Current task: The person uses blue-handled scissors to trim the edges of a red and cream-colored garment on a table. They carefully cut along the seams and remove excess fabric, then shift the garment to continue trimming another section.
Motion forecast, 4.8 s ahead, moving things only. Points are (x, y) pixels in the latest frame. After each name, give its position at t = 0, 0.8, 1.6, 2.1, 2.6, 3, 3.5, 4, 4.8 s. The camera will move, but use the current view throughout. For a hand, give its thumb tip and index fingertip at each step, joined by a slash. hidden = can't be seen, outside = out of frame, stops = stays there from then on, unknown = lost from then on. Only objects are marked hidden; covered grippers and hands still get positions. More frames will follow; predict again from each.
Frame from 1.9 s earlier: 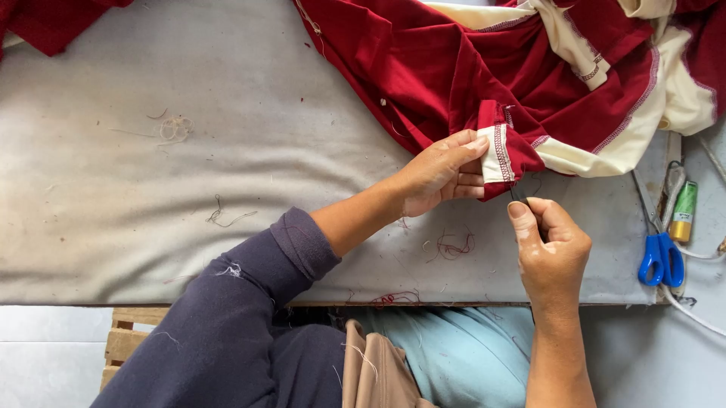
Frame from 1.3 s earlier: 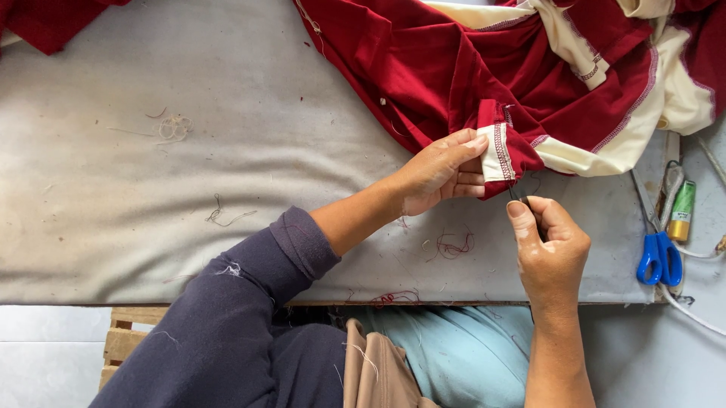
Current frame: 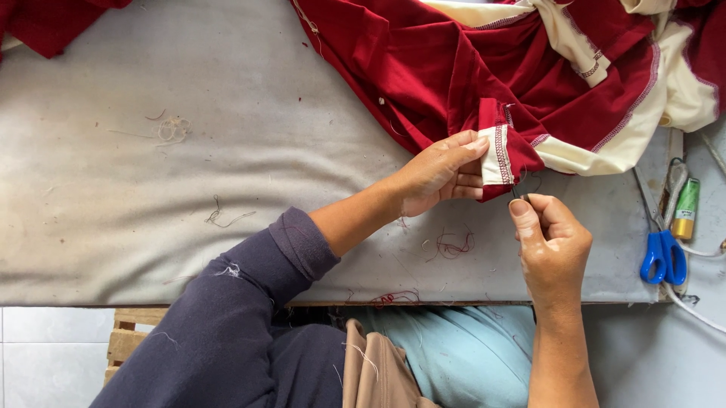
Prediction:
small thread snips: (524, 201) (523, 205) (539, 213) (529, 198) (523, 207) (522, 206) (536, 207) (533, 229) (535, 208)
left hand: (489, 138)/(499, 146) (492, 141)/(498, 151) (504, 166)/(515, 163) (487, 140)/(495, 140) (479, 135)/(488, 134) (482, 138)/(493, 135) (487, 143)/(497, 146) (496, 151)/(505, 159) (491, 152)/(505, 166)
right hand: (518, 199)/(516, 201) (516, 199)/(515, 204) (523, 200)/(519, 207) (520, 199)/(504, 206) (506, 198)/(512, 202) (508, 200)/(511, 205) (519, 195)/(521, 203) (500, 218)/(493, 233) (506, 198)/(514, 208)

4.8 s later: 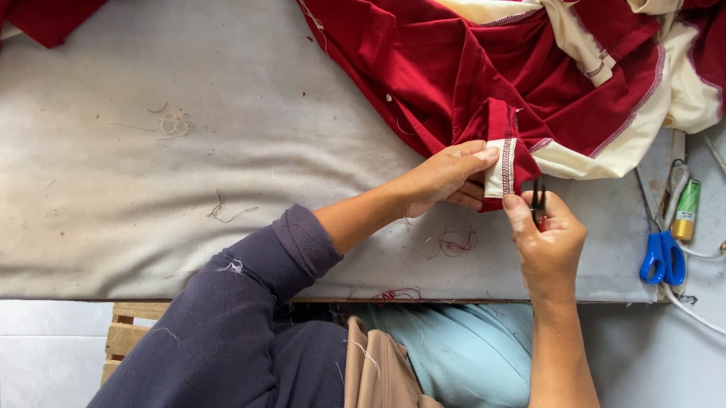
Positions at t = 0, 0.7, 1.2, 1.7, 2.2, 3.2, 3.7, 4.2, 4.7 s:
red and cream garment: (522, 79) (521, 79) (521, 79) (522, 79) (520, 78) (549, 82) (541, 81) (561, 65) (536, 59)
blue-handled scissors: (658, 231) (658, 231) (658, 231) (658, 231) (658, 231) (650, 229) (673, 264) (603, 227) (587, 222)
small thread snips: (539, 207) (541, 209) (539, 208) (570, 210) (579, 213) (605, 218) stops
left hand: (496, 151)/(509, 166) (511, 187)/(511, 185) (506, 192)/(504, 189) (510, 204)/(533, 160) (513, 192)/(517, 158) (513, 184)/(511, 183) (525, 120)/(528, 126) (629, 123)/(625, 137) (614, 92)/(621, 108)
right hand: (510, 197)/(517, 207) (516, 193)/(520, 182) (516, 193)/(516, 199) (540, 193)/(535, 197) (549, 197)/(542, 202) (654, 271)/(664, 255) (651, 295)/(643, 295) (543, 258)/(572, 269) (537, 262)/(580, 266)

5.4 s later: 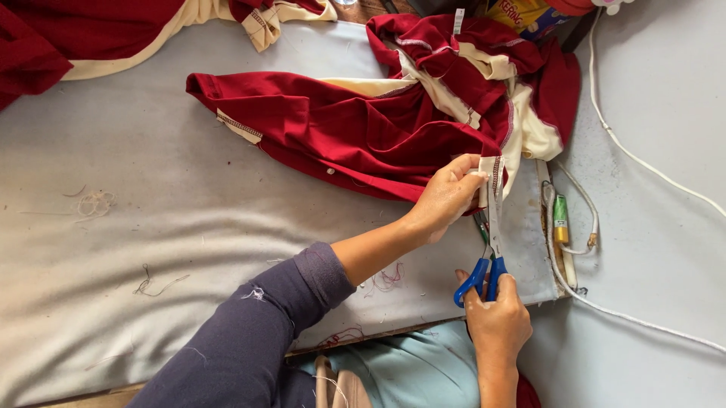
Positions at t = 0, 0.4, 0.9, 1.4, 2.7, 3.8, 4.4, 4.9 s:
blue-handled scissors: (493, 247) (497, 251) (500, 253) (504, 249) (508, 253) stops
left hand: (485, 174)/(497, 171) (485, 181)/(507, 174) (491, 191)/(507, 197) (498, 211)/(512, 187) (495, 200)/(511, 192) (491, 205)/(506, 174) (493, 209)/(507, 175) (496, 220)/(506, 180)

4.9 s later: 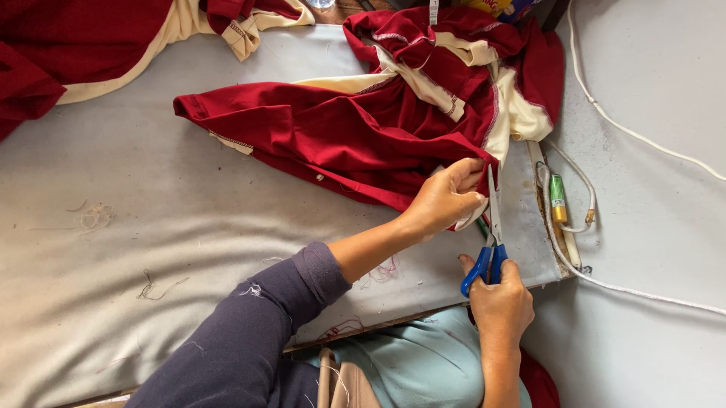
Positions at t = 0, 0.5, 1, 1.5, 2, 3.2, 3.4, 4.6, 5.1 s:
left hand: (480, 201)/(489, 161) (482, 188)/(480, 152) (473, 196)/(489, 163) (478, 200)/(488, 163) (477, 184)/(487, 165) (475, 185)/(486, 167) (474, 186)/(485, 167) (470, 174)/(477, 163) (466, 175)/(476, 160)

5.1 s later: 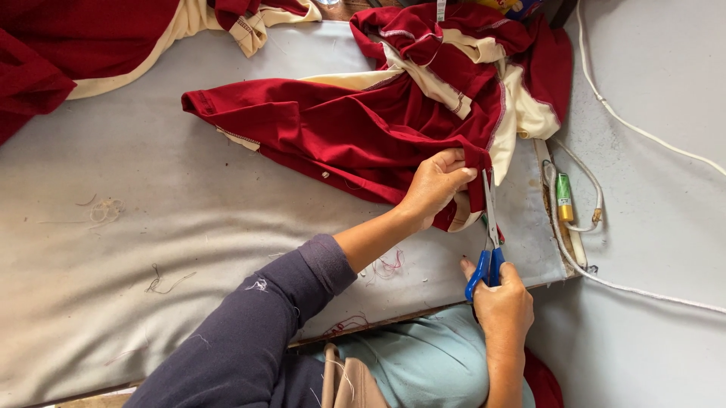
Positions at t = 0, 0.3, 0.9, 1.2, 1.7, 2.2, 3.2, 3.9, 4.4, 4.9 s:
left hand: (473, 172)/(482, 158) (475, 172)/(483, 156) (477, 176)/(486, 161) (481, 184)/(491, 169) (492, 199)/(501, 181) (489, 193)/(495, 174) (473, 179)/(490, 161) (482, 194)/(495, 176) (482, 197)/(496, 174) (479, 202)/(487, 168)

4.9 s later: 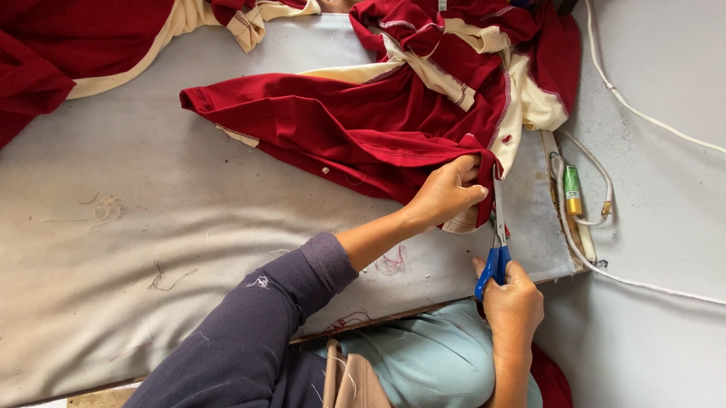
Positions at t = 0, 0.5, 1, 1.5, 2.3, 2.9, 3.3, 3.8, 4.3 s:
left hand: (481, 193)/(490, 159) (481, 196)/(494, 165) (480, 198)/(490, 170) (479, 195)/(491, 175) (487, 187)/(493, 178) (491, 196)/(499, 173) (482, 193)/(499, 168) (483, 185)/(489, 177) (482, 190)/(496, 167)

